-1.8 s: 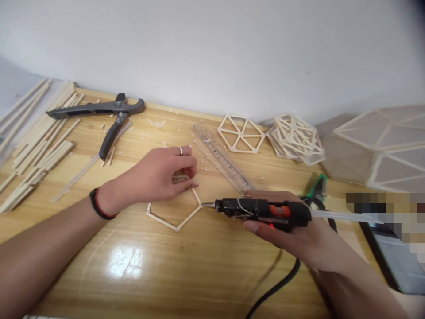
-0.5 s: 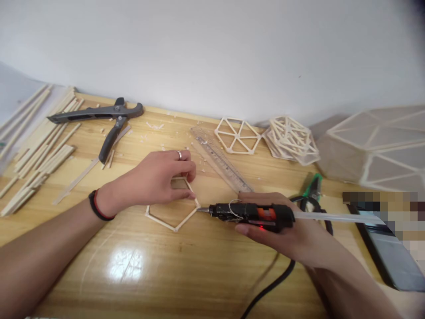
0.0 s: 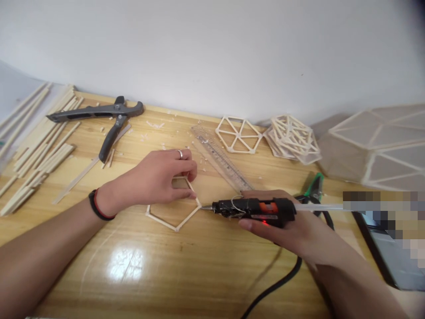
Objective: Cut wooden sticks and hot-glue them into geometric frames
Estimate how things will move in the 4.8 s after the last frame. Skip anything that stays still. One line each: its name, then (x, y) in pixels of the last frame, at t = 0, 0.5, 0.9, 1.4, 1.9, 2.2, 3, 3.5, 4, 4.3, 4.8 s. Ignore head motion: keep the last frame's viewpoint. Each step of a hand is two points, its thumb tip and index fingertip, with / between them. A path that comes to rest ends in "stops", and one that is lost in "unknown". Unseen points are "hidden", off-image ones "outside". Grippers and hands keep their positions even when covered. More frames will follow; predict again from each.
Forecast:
black hot glue gun: (259, 209) (259, 207) (259, 206) (268, 200) (263, 202) (263, 197) (262, 197) (263, 195) (264, 194) (264, 192) (288, 193)
left hand: (194, 193)/(189, 183) (194, 194)/(188, 183) (194, 194)/(188, 183) (191, 187)/(190, 183) (180, 168)/(190, 177) (180, 172)/(188, 180) (186, 170)/(184, 176) (185, 170)/(185, 175) (185, 170)/(185, 176) (185, 169)/(183, 176) (180, 153)/(181, 163)
right hand: (236, 223)/(242, 219) (235, 218)/(242, 219) (233, 219)/(246, 220) (238, 208)/(240, 213) (234, 211)/(236, 213) (234, 208)/(244, 212) (234, 207)/(250, 212) (235, 205)/(244, 208) (236, 201)/(242, 205) (239, 198)/(247, 210) (284, 185)/(263, 192)

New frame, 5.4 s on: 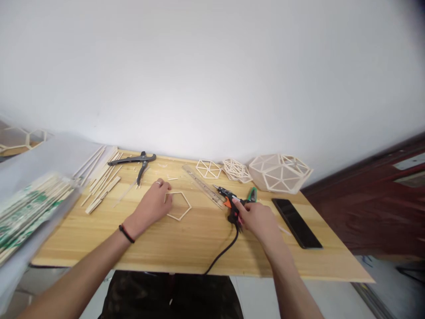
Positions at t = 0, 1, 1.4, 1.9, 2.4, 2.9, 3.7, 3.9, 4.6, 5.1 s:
wooden stick polygon frame: (177, 206) (177, 205) (175, 205) (177, 205) (177, 206) (176, 205) (175, 203) (175, 200) (177, 192) (180, 183)
left hand: (169, 193)/(172, 192) (165, 194)/(169, 194) (168, 213)/(169, 207) (163, 209)/(166, 216) (165, 208)/(167, 215) (163, 208)/(167, 214) (161, 206)/(166, 213) (161, 204)/(165, 211) (166, 194)/(168, 200) (170, 178)/(167, 183)
right hand: (231, 198)/(240, 219) (176, 195)/(177, 186) (189, 208)/(185, 208) (193, 205)/(188, 210) (192, 206)/(188, 210) (192, 208)/(186, 211) (191, 209)/(185, 210) (190, 205)/(184, 206) (192, 198)/(187, 198) (193, 183)/(192, 182)

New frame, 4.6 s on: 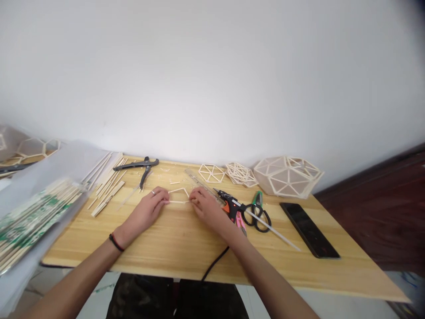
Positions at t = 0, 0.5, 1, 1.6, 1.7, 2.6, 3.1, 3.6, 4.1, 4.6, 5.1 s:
wooden stick polygon frame: (179, 196) (181, 187) (178, 188) (172, 203) (172, 203) (179, 209) (179, 209) (179, 209) (182, 208) (181, 192) (183, 195)
V-shaped two-stick piece: hidden hidden hidden (191, 185) (191, 185) (192, 187) (195, 188) (192, 185) (197, 185) (201, 180) (201, 182)
left hand: (167, 198)/(169, 203) (170, 182)/(168, 187) (173, 200)/(168, 196) (174, 193)/(175, 192) (173, 192)/(175, 191) (182, 196)/(179, 199) (181, 193)/(176, 194) (178, 189)/(178, 194) (177, 198)/(176, 204) (177, 194)/(174, 196) (175, 198)/(176, 201)
right hand: (194, 202)/(189, 202) (194, 187)/(192, 186) (191, 184)/(190, 184) (193, 185)/(193, 184) (193, 184)/(193, 184) (190, 186)/(194, 187) (189, 189)/(192, 189) (192, 184)/(192, 187) (195, 180)/(194, 188) (203, 175)/(200, 180) (201, 175)/(197, 183)

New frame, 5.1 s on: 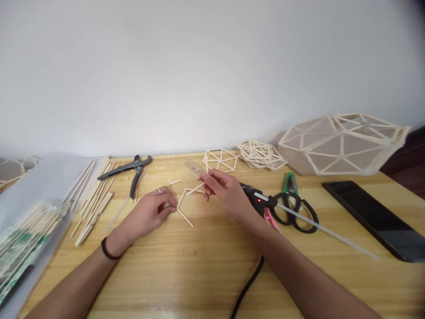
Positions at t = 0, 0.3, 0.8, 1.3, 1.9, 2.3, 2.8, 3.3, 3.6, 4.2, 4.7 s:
wooden stick polygon frame: (183, 202) (184, 200) (178, 199) (171, 198) (157, 195) (163, 197) (166, 195) (158, 186) (167, 182) (175, 193) (168, 206)
V-shaped two-stick piece: (203, 181) (204, 179) (205, 178) (206, 178) (204, 180) (186, 201) (189, 206) (199, 200) (211, 183) (208, 186) (207, 194)
left hand: (174, 206)/(176, 210) (183, 205)/(177, 206) (181, 202)/(175, 209) (178, 198)/(172, 203) (166, 190)/(158, 200) (169, 192)/(165, 199) (175, 200)/(173, 201) (164, 189)/(159, 189) (169, 192)/(163, 192) (177, 203)/(171, 201) (174, 194)/(173, 203)
right hand: (201, 172)/(199, 182) (202, 171)/(200, 182) (204, 170)/(201, 179) (205, 168)/(203, 179) (201, 173)/(201, 184) (183, 191)/(182, 206) (175, 199)/(178, 210) (192, 190)/(198, 200) (204, 173)/(196, 181) (196, 178)/(197, 188) (195, 179)/(191, 186)

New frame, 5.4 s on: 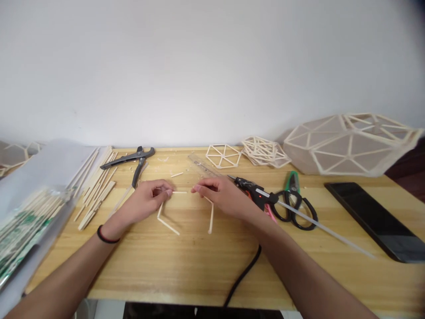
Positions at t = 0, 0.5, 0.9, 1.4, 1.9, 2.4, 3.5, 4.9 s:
black hot glue gun: (259, 195) (259, 195) (259, 195) (259, 195) (259, 195) (259, 195) (259, 195) (232, 224)
wooden stick polygon frame: (166, 208) (170, 234) (168, 232) (168, 232) (168, 232) (168, 232) (166, 236) (158, 235)
V-shaped two-stick piece: (210, 206) (202, 220) (199, 219) (197, 220) (203, 219) (203, 223) stops
left hand: (176, 193)/(174, 198) (180, 211)/(170, 217) (184, 202)/(183, 205) (182, 203)/(180, 208) (169, 183)/(167, 188) (179, 197)/(170, 205) (180, 211)/(179, 213) (176, 208)/(181, 207)
right hand: (194, 188)/(192, 195) (190, 206)/(189, 207) (184, 204)/(187, 209) (184, 207)/(185, 211) (188, 203)/(191, 205) (193, 211)/(193, 213) (206, 201)/(210, 208) (215, 228)/(218, 231)

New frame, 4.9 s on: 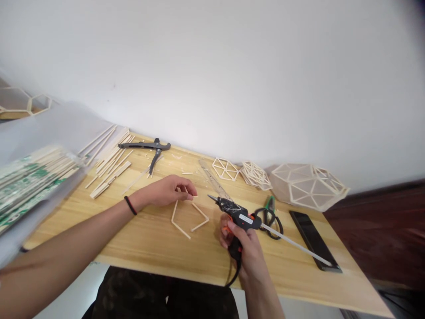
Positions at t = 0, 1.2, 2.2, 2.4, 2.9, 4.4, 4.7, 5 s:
black hot glue gun: (237, 219) (233, 224) (231, 211) (231, 209) (219, 201) (216, 201) (231, 205) (229, 207)
left hand: (192, 198)/(194, 198) (194, 200)/(193, 200) (194, 200)/(191, 200) (190, 200)/(188, 199) (187, 198)/(188, 199) (187, 197)/(186, 199) (189, 196)/(186, 198) (200, 225)/(189, 219)
right hand: (227, 219)/(224, 222) (215, 221)/(219, 241) unknown

